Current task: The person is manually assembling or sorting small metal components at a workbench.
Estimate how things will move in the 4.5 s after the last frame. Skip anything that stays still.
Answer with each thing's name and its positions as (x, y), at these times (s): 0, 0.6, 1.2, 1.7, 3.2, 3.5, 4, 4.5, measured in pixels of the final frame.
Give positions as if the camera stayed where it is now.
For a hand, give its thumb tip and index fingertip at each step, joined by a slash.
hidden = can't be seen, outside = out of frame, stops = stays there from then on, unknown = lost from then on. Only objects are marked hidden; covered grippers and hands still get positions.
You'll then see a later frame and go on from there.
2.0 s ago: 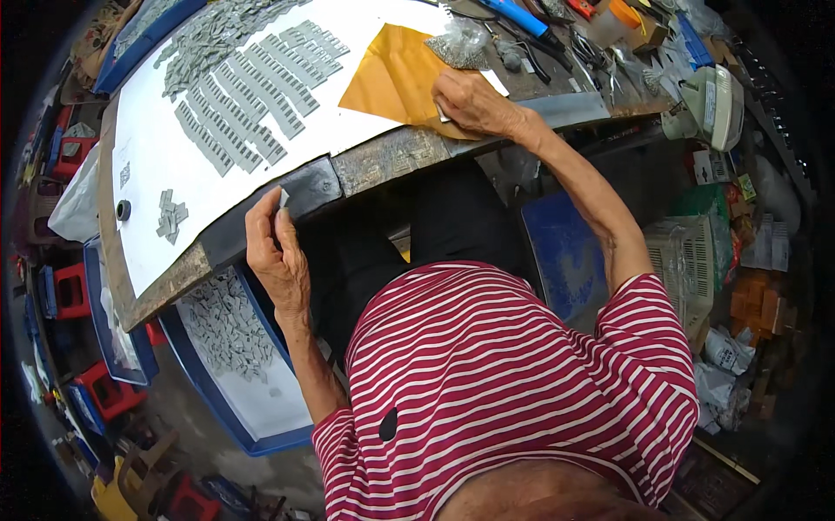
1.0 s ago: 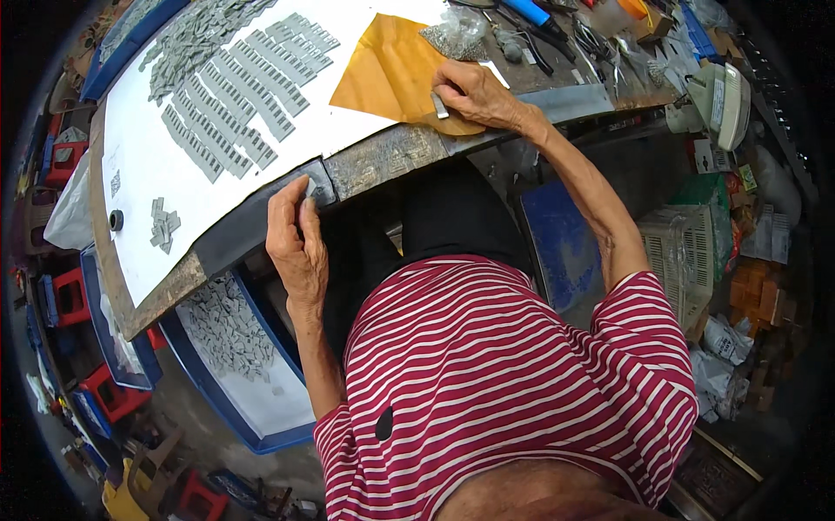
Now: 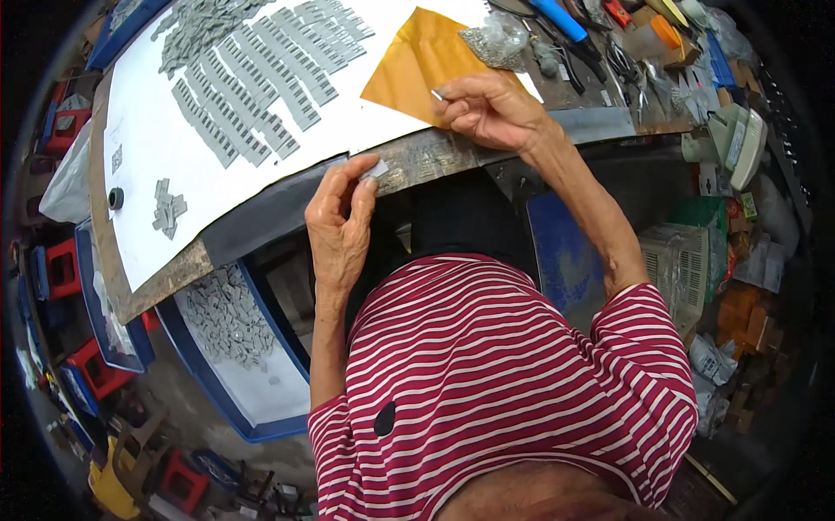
small gray rectangular piece: (376, 171) (356, 159) (348, 159) (371, 169) (349, 178) (343, 178) (327, 180) (295, 178)
tiny metal clip: (437, 95) (364, 147) (365, 159) (384, 163) (358, 175) (351, 175) (334, 175) (302, 174)
left hand: (369, 184)/(374, 165) (359, 171)/(353, 154) (359, 160)/(351, 140) (369, 172)/(369, 150) (350, 186)/(346, 166) (345, 185)/(339, 168) (330, 188)/(322, 171) (293, 190)/(284, 176)
right hand: (445, 86)/(441, 91) (379, 135)/(377, 137) (373, 165)/(370, 161) (393, 163)/(390, 156) (366, 168)/(366, 169) (358, 170)/(359, 169) (342, 168)/(343, 170) (307, 163)/(306, 167)

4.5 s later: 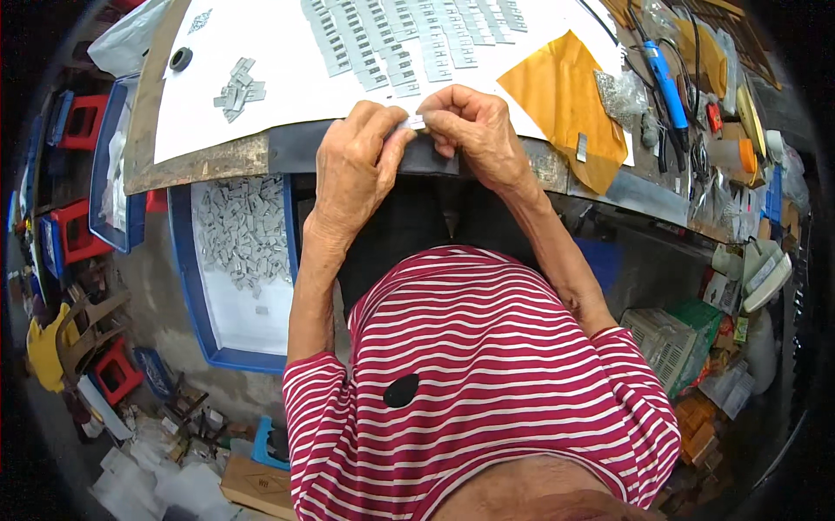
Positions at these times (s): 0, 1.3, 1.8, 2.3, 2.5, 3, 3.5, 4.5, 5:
small gray rectangular piece: (412, 124) (343, 89) (347, 82) stops
small gray rectangular piece: hidden hidden hidden hidden hidden hidden hidden (235, 104) (304, 84)
tiny metal clip: (419, 124) (348, 88) (350, 81) hidden hidden hidden hidden hidden hidden
left hand: (401, 133)/(400, 115) (340, 98)/(333, 85) (343, 91)/(339, 85) (341, 86)/(336, 81) (314, 93)/(311, 89) (254, 103)/(254, 91) (257, 107)/(258, 98) (254, 95)/(244, 93) (302, 90)/(293, 82)
right hand: (430, 116)/(424, 118) (445, 123)/(438, 121) (443, 125)/(437, 123) (444, 123)/(438, 120) (447, 123)/(441, 119) (447, 124)/(440, 120) (460, 133)/(456, 127) (586, 144)/(587, 135) (583, 142)/(586, 136)

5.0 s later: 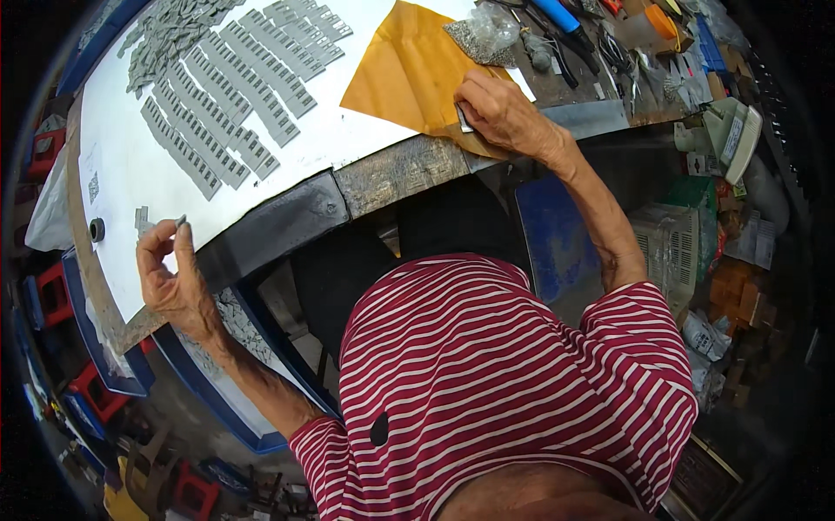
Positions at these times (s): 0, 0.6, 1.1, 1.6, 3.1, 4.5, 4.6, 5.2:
small gray rectangular piece: (180, 221) (242, 198) (347, 172) (329, 169) (346, 180) (322, 188) (319, 189) (217, 213)
left hand: (181, 228)/(171, 225) (235, 200)/(221, 187) (333, 170)/(326, 158) (320, 171)/(324, 166) (335, 173)/(345, 170) (325, 195)/(314, 178) (322, 197)/(311, 180) (227, 210)/(217, 203)
right hand: (466, 104)/(464, 99) (469, 96)/(470, 91) (436, 104)/(428, 108) (358, 156)/(352, 151) (359, 171)/(355, 169) (334, 173)/(334, 176) (331, 173)/(331, 176) (328, 166)/(320, 167)

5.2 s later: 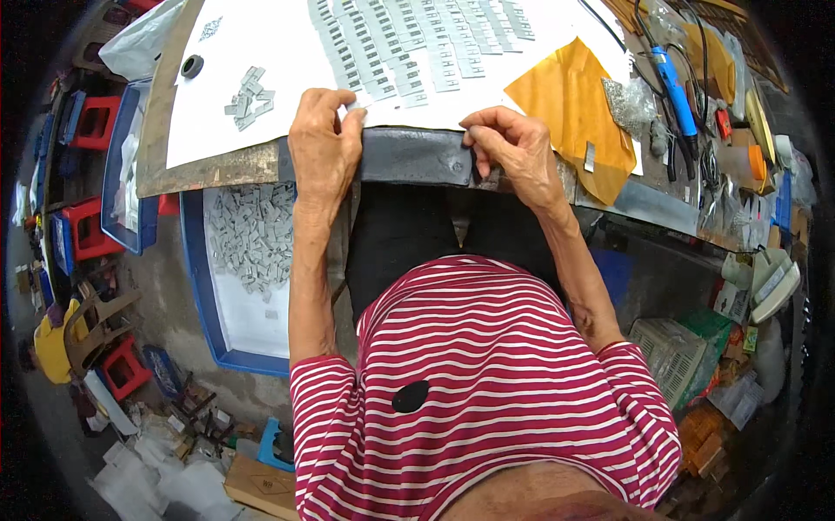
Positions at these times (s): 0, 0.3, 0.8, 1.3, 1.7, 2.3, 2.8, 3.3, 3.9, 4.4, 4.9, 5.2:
small gray rectangular piece: hidden hidden hidden hidden hidden hidden hidden (261, 112) (263, 103) (292, 107) (330, 112) (348, 115)
left hand: (358, 113)/(352, 101) (354, 109)/(347, 100) (354, 110)/(344, 104) (353, 104)/(347, 100) (347, 101)/(343, 99) (259, 114)/(257, 104) (259, 116)/(253, 105) (258, 117)/(255, 103) (263, 111)/(257, 97) (291, 116)/(283, 101) (330, 120)/(324, 103) (346, 122)/(342, 107)
right hand: (476, 131)/(465, 128) (487, 133)/(474, 131) (503, 131)/(490, 129) (501, 136)/(489, 132) (497, 135)/(486, 131) (502, 141)/(491, 136) (542, 156)/(532, 148) (602, 152)/(598, 145) (590, 150)/(593, 147) stops

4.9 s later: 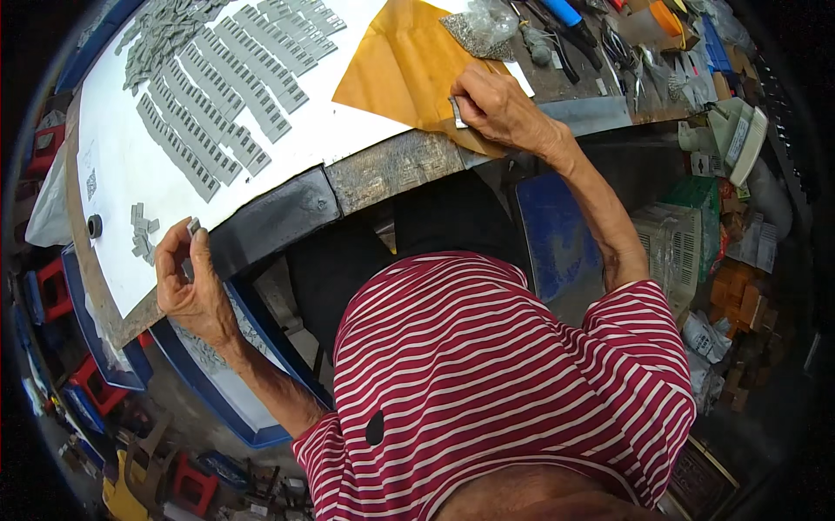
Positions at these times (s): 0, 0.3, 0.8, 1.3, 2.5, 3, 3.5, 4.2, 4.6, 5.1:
small gray rectangular piece: (193, 227) (207, 220) (228, 212) (294, 190) (314, 183) (337, 184) (345, 187) stops
left hand: (196, 234)/(184, 222) (209, 228)/(199, 217) (228, 220)/(220, 209) (296, 199)/(283, 175) (311, 187)/(313, 165) (325, 186)/(332, 174) (333, 191)/(338, 180) (343, 189)/(343, 177) stops
right hand: (465, 97)/(462, 91) (463, 96)/(463, 91) (466, 95)/(470, 88) (453, 90)/(451, 96) (330, 173)/(327, 168) (351, 176)/(348, 172) (358, 188)/(357, 181) (361, 191)/(359, 188) stops

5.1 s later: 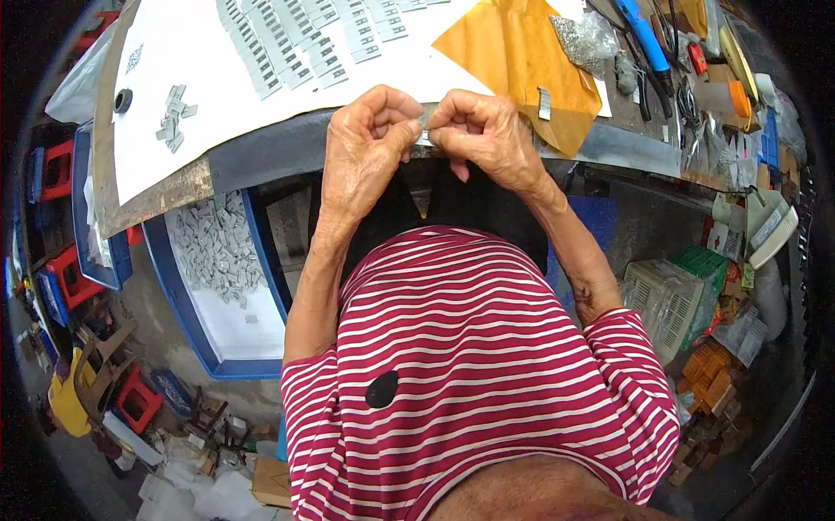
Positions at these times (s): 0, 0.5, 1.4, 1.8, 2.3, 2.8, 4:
small gray rectangular piece: (424, 134) (428, 135) (415, 123) (412, 120) stops
left hand: (418, 126)/(420, 122) (420, 132)/(422, 121) (410, 131)/(408, 111) (410, 130)/(406, 111) (407, 123)/(400, 106) (406, 120)/(399, 103) (407, 126)/(406, 110)
right hand: (437, 138)/(437, 137) (440, 133)/(440, 135) (434, 116)/(424, 113) (432, 113)/(423, 113) (429, 100)/(418, 100) stops

